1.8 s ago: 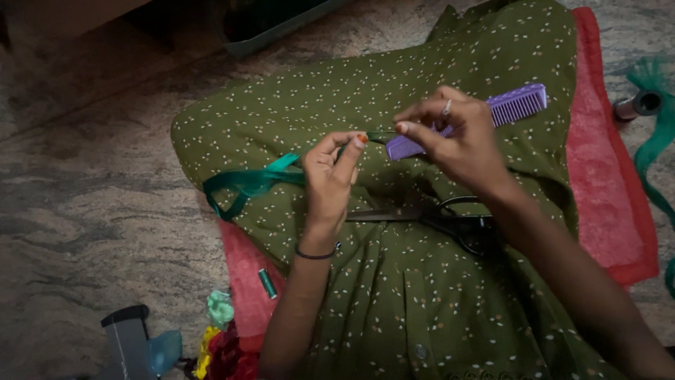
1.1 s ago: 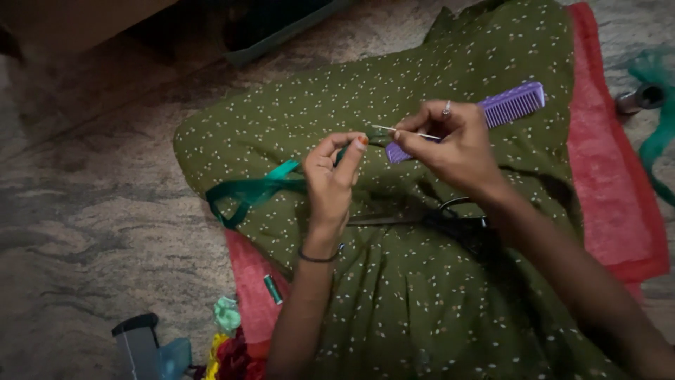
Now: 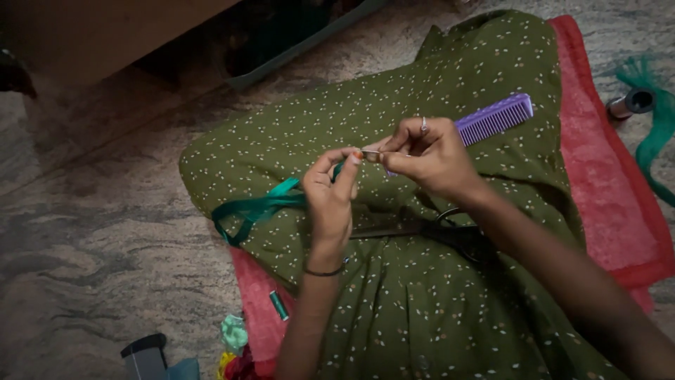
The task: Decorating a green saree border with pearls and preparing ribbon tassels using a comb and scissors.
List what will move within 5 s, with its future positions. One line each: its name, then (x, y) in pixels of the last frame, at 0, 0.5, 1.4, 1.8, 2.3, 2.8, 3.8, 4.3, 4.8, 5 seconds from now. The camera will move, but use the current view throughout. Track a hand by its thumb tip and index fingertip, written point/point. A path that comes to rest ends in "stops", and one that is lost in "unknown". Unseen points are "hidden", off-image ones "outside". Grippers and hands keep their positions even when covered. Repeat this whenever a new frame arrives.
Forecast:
green silk thread bundle: (262, 204) (262, 207) (259, 212) (257, 213) (258, 218) (261, 218) (258, 216) (263, 221) (272, 210) (269, 214)
thin metal needle: (380, 153) (363, 150) (354, 158) hidden hidden hidden hidden hidden hidden hidden
left hand: (356, 157)/(358, 154) (344, 153)/(348, 149) (338, 154)/(344, 158) (350, 157)/(355, 154) (350, 152)/(352, 156) (371, 164)/(364, 145) (350, 148)/(354, 148) (351, 142)/(355, 138) (389, 163)/(372, 148) (383, 158)/(373, 148)
right hand: (386, 157)/(392, 158) (374, 156)/(379, 161) (364, 167)/(367, 166) (365, 163)/(358, 149) (370, 153)/(370, 147) (378, 151)/(373, 153) (364, 154)/(355, 141) (372, 140)/(369, 143) (378, 144)/(376, 150) (382, 141)/(378, 148)

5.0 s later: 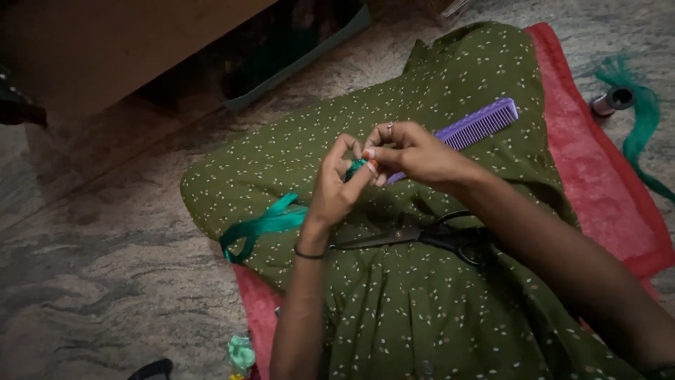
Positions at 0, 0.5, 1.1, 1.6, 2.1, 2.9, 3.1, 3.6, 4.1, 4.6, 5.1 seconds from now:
green silk thread bundle: (264, 225) (264, 226) (262, 228) (263, 230) (262, 230) (261, 231) (261, 234) (262, 233) (274, 199) (258, 214) (253, 217)
thin metal needle: hidden (366, 155) (367, 156) (359, 161) (356, 158) (357, 160) (361, 154) (357, 165) (361, 147) (349, 159) (344, 168)
left hand: (373, 165)/(362, 156) (357, 149)/(347, 133) (361, 157)/(356, 153) (349, 160)/(354, 163) (349, 161)/(353, 159) (348, 159)/(353, 163) (350, 159)/(354, 162) (340, 159)/(354, 165) (346, 174)/(349, 177) (328, 165)/(334, 163) (319, 167)/(316, 166)
right hand: (370, 149)/(367, 156) (376, 159)/(370, 163) (377, 159)/(375, 158) (366, 168)/(368, 162) (366, 165)/(367, 162) (367, 166)/(370, 164) (368, 160)/(372, 157) (365, 171)/(369, 166) (363, 150)/(378, 154) (353, 163)/(361, 161) (346, 171)/(354, 171)

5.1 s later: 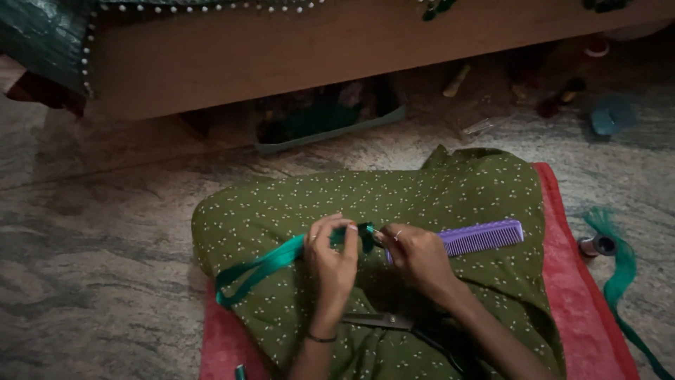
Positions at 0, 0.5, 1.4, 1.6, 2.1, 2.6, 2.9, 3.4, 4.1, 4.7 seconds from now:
green silk thread bundle: (276, 256) (281, 257) (386, 191) (409, 165) (407, 180) (409, 149) (409, 159) (434, 168) (635, 95) (533, 214)
thin metal needle: (379, 234) (373, 234) (424, 148) (424, 122) (412, 115) hidden hidden hidden hidden hidden
purple plastic comb: (456, 242) (456, 242) (456, 242) (456, 242) (456, 242) (456, 242) (456, 242) (456, 242) (462, 276) (488, 224)
left hand: (355, 226)/(350, 224) (367, 233)/(363, 234) (345, 237)/(342, 233) (358, 207)/(349, 188) (407, 130)/(396, 117) (401, 132)/(396, 131) (402, 139)/(393, 117) (433, 112)/(441, 104) (630, 55)/(638, 62) (461, 231)/(472, 232)
right hand: (380, 238)/(387, 240) (378, 241)/(380, 235) (430, 153)/(436, 161) (432, 130)/(446, 138) (420, 127)/(435, 125) (423, 107)/(449, 96) (431, 112)/(455, 111) (474, 174)/(479, 169) (485, 295)/(480, 254) (537, 245)/(535, 228)

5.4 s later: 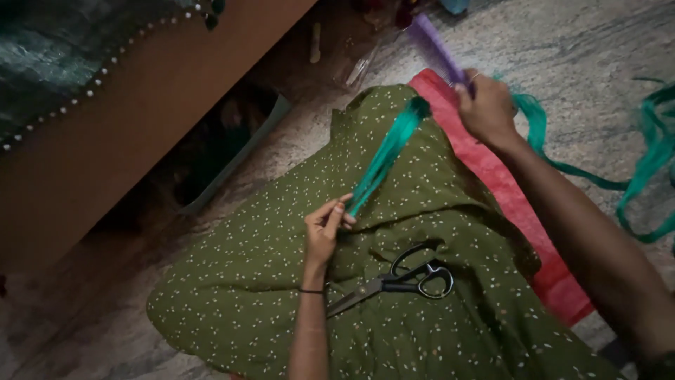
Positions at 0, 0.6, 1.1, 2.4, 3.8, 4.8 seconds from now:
green silk thread bundle: (388, 153) (379, 156) (375, 162) (380, 153) (375, 158) (321, 161)
purple plastic comb: (445, 58) (394, 103) (373, 104) (413, 51) (463, 119) (437, 204)
left hand: (340, 208)/(347, 198) (338, 200)/(340, 189) (335, 205)/(337, 196) (333, 205)/(333, 212) (329, 207)/(328, 206) (280, 167)/(281, 150)
right hand: (449, 96)/(451, 86) (426, 114)/(420, 102) (408, 105)/(403, 97) (421, 91)/(430, 93) (475, 136)/(479, 129) (244, 121)/(245, 118)

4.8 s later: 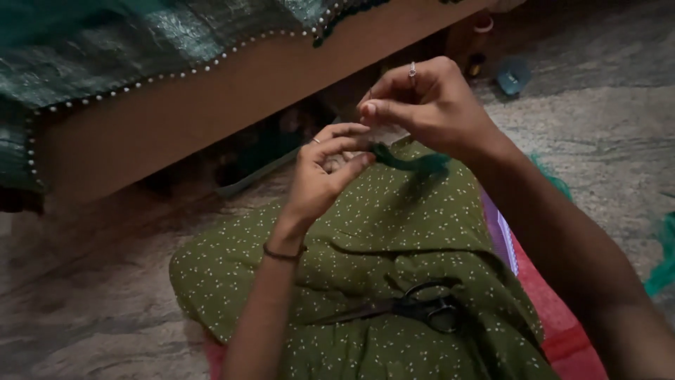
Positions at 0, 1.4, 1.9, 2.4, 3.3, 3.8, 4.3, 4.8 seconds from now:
green silk thread bundle: (409, 163) (459, 90) (449, 153) (440, 179) (429, 186) (424, 189) (424, 188) (416, 194)
purple plastic comb: (499, 227) (502, 233) (506, 207) (453, 136) (426, 151) (425, 179) (473, 112) (434, 137)
left hand: (368, 159)/(371, 146) outside/(475, 0) (433, 161)/(442, 157) (416, 211)/(424, 207) (389, 213)/(395, 204) (380, 218)/(385, 209) (377, 223)/(379, 210) (379, 225)/(380, 210)
right hand: (367, 111)/(365, 109) (484, 185)/(494, 185) (502, 223)/(511, 216) (469, 173)/(468, 168) (462, 183)/(453, 173) (461, 188)/(450, 174) (484, 151)/(483, 147) (453, 165)/(447, 158)

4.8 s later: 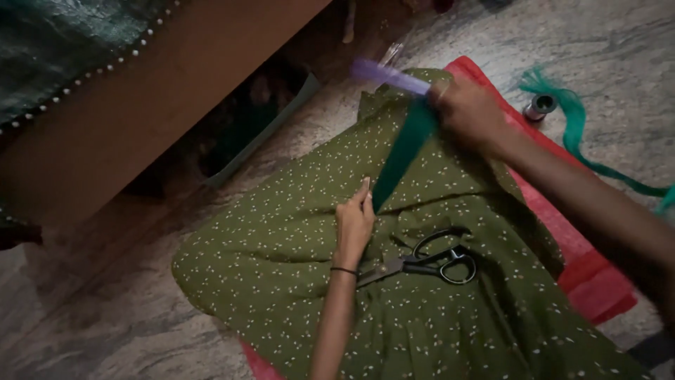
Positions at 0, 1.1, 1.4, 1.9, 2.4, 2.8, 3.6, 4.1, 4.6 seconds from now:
green silk thread bundle: (403, 151) (405, 142) (405, 143) (407, 135) (401, 143) (405, 142) (394, 123) (364, 144) (381, 117)
purple plastic comb: (408, 82) (413, 85) (416, 86) (458, 62) (442, 109) (457, 114) (427, 146) (427, 146) hidden
left hand: (369, 193)/(367, 176) (364, 191)/(362, 174) (363, 192)/(362, 176) (361, 192)/(359, 176) (362, 194)/(361, 179) (364, 194)/(362, 180) (361, 165)/(363, 156) (323, 124)/(311, 109) (249, 13)/(252, 8)
right hand: (437, 111)/(428, 104) (448, 100)/(451, 88) (453, 115)/(449, 106) (479, 100)/(474, 92) (488, 128)/(475, 116) (495, 129)/(497, 124) (376, 143)/(372, 136) (337, 117)/(332, 116) (358, 60)/(353, 61)

